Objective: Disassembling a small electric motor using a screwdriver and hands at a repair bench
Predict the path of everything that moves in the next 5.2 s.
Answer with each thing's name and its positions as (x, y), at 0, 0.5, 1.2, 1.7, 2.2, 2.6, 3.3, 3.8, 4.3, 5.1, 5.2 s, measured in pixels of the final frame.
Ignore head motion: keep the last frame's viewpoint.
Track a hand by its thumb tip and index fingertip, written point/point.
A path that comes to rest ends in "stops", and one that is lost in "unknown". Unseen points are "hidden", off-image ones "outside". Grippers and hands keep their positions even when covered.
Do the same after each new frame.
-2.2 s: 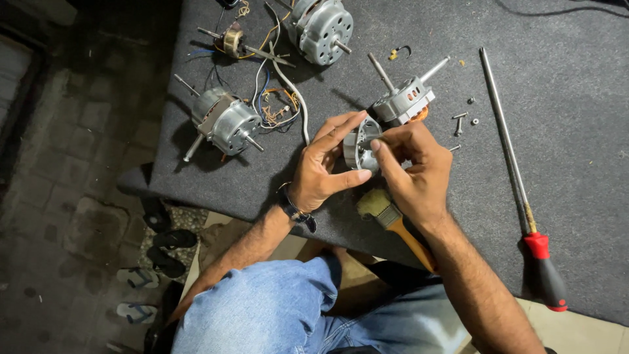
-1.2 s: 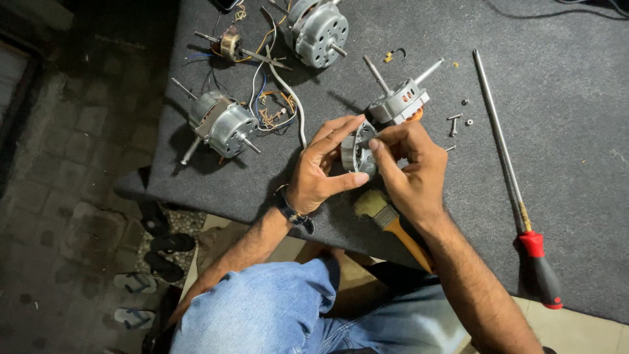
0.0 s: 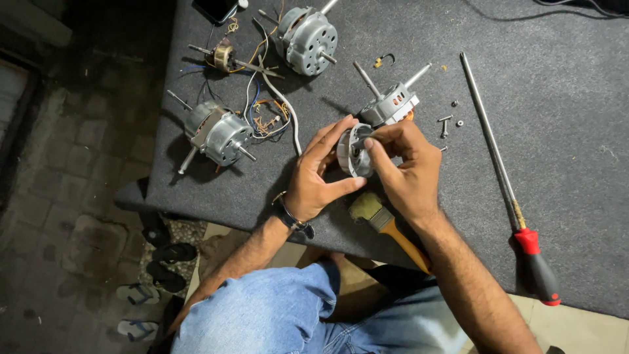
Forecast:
round silver motor end cover: (356, 150) (357, 150) (358, 151) (358, 150) (356, 151) (358, 152) (359, 152) (357, 160) (361, 165) (348, 153) (349, 154)
left hand: (367, 183)/(350, 120) (367, 179)/(357, 123) (367, 180)/(357, 125) (366, 179)/(356, 124) (366, 180)/(356, 123) (368, 181)/(358, 124) (366, 181)/(356, 125) (355, 169)/(355, 130) (361, 180)/(361, 128) (357, 176)/(353, 130) (360, 179)/(353, 128)

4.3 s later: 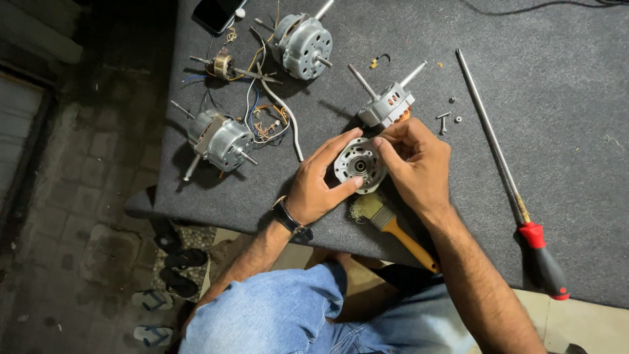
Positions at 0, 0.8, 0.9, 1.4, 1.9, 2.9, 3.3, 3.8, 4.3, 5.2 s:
round silver motor end cover: (360, 165) (347, 154) (348, 155) (344, 151) (348, 158) (345, 157) (345, 156) (344, 156) (345, 156) (347, 162)
left hand: (361, 180)/(358, 129) (357, 176)/(350, 131) (361, 179)/(349, 129) (358, 181)/(330, 112) (358, 186)/(347, 126) (357, 183)/(341, 125) (357, 181)/(340, 123) (355, 181)/(339, 122) (359, 180)/(341, 123) (356, 179)/(348, 131)
right hand: (376, 138)/(381, 138) (365, 144)/(368, 139) (363, 145)/(366, 140) (364, 145)/(367, 142) (363, 142)/(365, 139) (355, 151)/(357, 147) stops

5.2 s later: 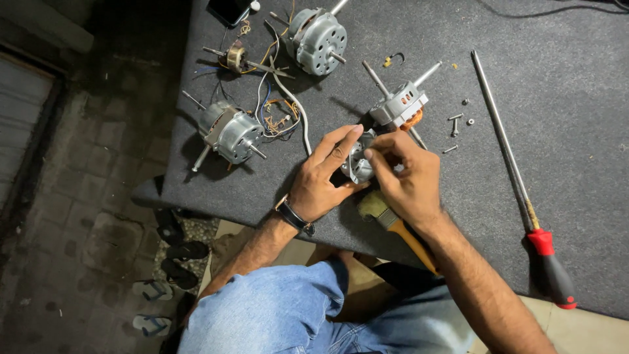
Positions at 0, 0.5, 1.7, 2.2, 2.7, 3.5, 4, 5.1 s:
left hand: (367, 177)/(363, 129) (366, 179)/(359, 127) (368, 181)/(367, 132) stops

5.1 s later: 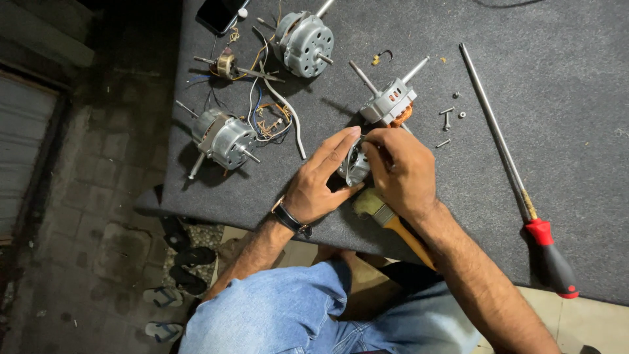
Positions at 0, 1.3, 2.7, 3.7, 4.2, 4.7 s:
round silver motor end cover: (354, 162) (354, 162) (355, 162) (354, 160) (345, 151) (349, 158)
left hand: (364, 182)/(360, 133) (362, 181)/(360, 134) (363, 183)/(360, 134) (362, 185)/(355, 128) (358, 178)/(339, 120) (363, 186)/(346, 124)
right hand: (365, 146)/(365, 138) (368, 142)/(368, 139) (373, 140)/(373, 137) (371, 145)/(372, 142) (357, 156)/(356, 152) (361, 149)/(360, 141)

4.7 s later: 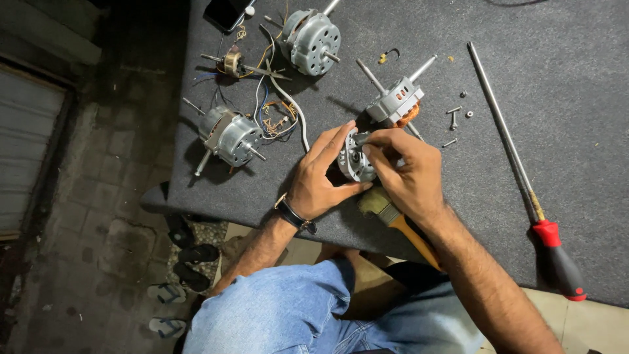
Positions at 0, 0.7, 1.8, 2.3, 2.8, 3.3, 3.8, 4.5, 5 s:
left hand: (369, 185)/(353, 122) (369, 190)/(362, 125) (362, 191)/(367, 129) (365, 191)/(368, 128) (366, 186)/(359, 124) (365, 188)/(357, 124) (367, 187)/(356, 125) (370, 191)/(364, 129) (368, 191)/(363, 129)
right hand: (367, 148)/(367, 140) (366, 147)/(364, 142) (361, 153)/(357, 146) (359, 154)/(356, 147) (363, 158)/(360, 150) (369, 146)/(367, 141) stops

